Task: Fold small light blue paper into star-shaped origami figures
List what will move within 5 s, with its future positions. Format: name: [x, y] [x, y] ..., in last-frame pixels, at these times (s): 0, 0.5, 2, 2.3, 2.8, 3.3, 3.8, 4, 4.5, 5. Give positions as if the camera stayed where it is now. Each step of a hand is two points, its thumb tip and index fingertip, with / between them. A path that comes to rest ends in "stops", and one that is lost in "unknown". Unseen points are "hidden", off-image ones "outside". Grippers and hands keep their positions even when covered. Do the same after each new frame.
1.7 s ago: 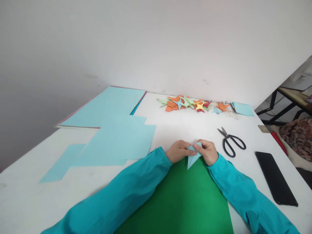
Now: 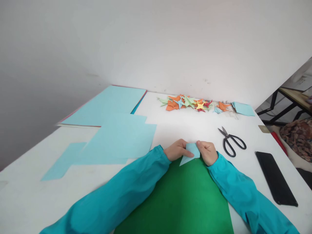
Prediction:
light blue folded origami paper: [191, 152] [192, 151] [198, 135] [194, 140] [193, 139] [195, 139] [196, 139] [196, 140] [194, 142] [194, 144]
left hand: [195, 157]/[194, 157] [195, 156]/[194, 156] [190, 134]/[188, 142] [190, 137]/[191, 144] [193, 139]/[193, 136] [195, 147]/[196, 138] [196, 148]/[197, 138] [195, 145]/[196, 140] [195, 144]/[194, 138] [193, 144]/[195, 141]
right hand: [196, 142]/[198, 155] [199, 140]/[198, 151] [202, 138]/[197, 139] [200, 145]/[194, 136] [197, 143]/[196, 137] [199, 140]/[199, 136] [199, 140]/[199, 135] [199, 140]/[199, 135] [195, 144]/[196, 138] [197, 143]/[196, 141]

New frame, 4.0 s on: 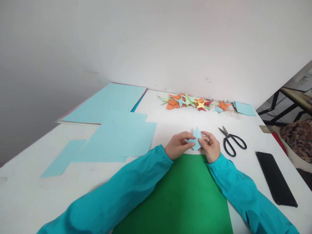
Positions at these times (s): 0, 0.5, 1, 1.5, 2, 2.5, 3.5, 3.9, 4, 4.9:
light blue folded origami paper: [196, 139] [195, 141] [194, 143] [196, 142] [197, 142] [198, 143] [196, 144] stops
left hand: [196, 144]/[197, 140] [195, 143]/[194, 137] [194, 143]/[195, 140] [197, 149]/[198, 138] [197, 147]/[196, 138] [197, 151]/[197, 139] [194, 148]/[197, 134] [196, 147]/[199, 140] [196, 147]/[199, 139] [194, 142]/[195, 143]
right hand: [199, 139]/[200, 134] [195, 143]/[196, 137] [197, 142]/[197, 140] [199, 140]/[199, 138] [198, 140]/[198, 139] [200, 138]/[200, 138] [199, 139]/[198, 139] [198, 139]/[197, 141] [199, 139]/[197, 141] [195, 142]/[195, 143]

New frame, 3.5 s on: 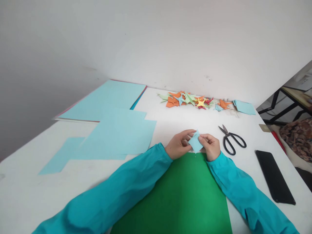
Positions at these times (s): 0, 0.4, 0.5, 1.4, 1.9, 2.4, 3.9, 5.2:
left hand: [194, 146]/[197, 133] [196, 145]/[199, 138] [196, 145]/[198, 138] [194, 140]/[195, 141] [193, 135]/[191, 146] [198, 147]/[198, 138] [195, 137]/[199, 139] [194, 136]/[192, 147]
right hand: [199, 137]/[198, 137] [198, 138]/[197, 139] [199, 137]/[197, 139] [195, 140]/[195, 141] [198, 137]/[198, 144] [193, 144]/[195, 142] [197, 139]/[198, 139] [197, 138]/[196, 138]

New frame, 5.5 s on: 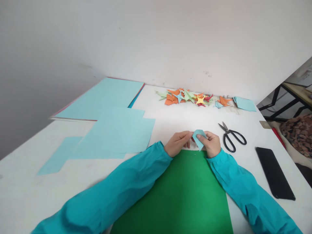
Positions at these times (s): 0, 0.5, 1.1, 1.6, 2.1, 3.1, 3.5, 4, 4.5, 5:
light blue folded origami paper: [199, 138] [199, 139] [198, 140] [197, 139] [197, 139] [198, 139] [196, 141] [196, 143] [194, 143] [196, 140]
left hand: [193, 134]/[193, 144] [195, 137]/[199, 135] [196, 140]/[196, 135] [191, 133]/[194, 137] [195, 140]/[194, 137] [195, 142]/[198, 137] [194, 142]/[196, 141] [195, 147]/[199, 145] [199, 152]/[201, 154] [192, 142]/[194, 137]
right hand: [197, 135]/[197, 135] [197, 137]/[198, 136] [195, 139]/[197, 138] [193, 140]/[196, 136] [194, 141]/[196, 135] [194, 142]/[196, 136] [193, 143]/[193, 138] [193, 147]/[191, 140] [191, 149]/[189, 142] [192, 143]/[193, 139]

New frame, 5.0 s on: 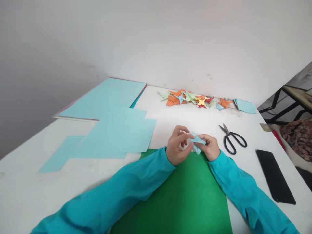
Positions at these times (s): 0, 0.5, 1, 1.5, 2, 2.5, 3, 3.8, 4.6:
light blue folded origami paper: [196, 142] [197, 144] [197, 141] [196, 142] [195, 145] [195, 147] [195, 143] [193, 139] [193, 150]
left hand: [193, 143]/[195, 139] [194, 140]/[194, 135] [194, 138]/[195, 136] [195, 139]/[193, 143] [194, 139]/[195, 138] [192, 140]/[192, 144] [195, 139]/[196, 139] [195, 137]/[193, 138] [190, 144]/[195, 145]
right hand: [193, 144]/[194, 140] [192, 144]/[193, 140] [195, 141]/[194, 139] [191, 148]/[194, 140] [191, 147]/[191, 142] [190, 148]/[190, 144] [200, 137]/[193, 142] [196, 139]/[194, 137] [191, 150]/[192, 145]

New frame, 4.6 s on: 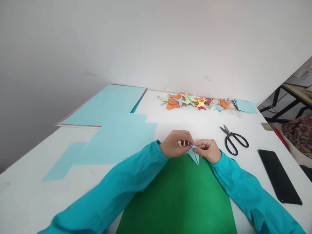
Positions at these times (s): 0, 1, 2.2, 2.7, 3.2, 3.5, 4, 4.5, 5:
light blue folded origami paper: [194, 153] [195, 149] [193, 151] [193, 149] [193, 148] [193, 150] [193, 150] [192, 147] [191, 144]
left hand: [191, 146]/[196, 147] [192, 136]/[190, 136] [195, 138]/[195, 145] [197, 139]/[194, 143] [195, 139]/[192, 147] [195, 139]/[192, 145] [193, 135]/[193, 143] [196, 140]/[191, 147] [195, 141]/[194, 141]
right hand: [192, 152]/[193, 148] [194, 149]/[193, 146] [190, 150]/[194, 148] [192, 148]/[194, 146] [192, 149]/[194, 147] [191, 150]/[194, 149] [191, 150]/[194, 148] [193, 148]/[193, 143] [192, 151]/[196, 138]

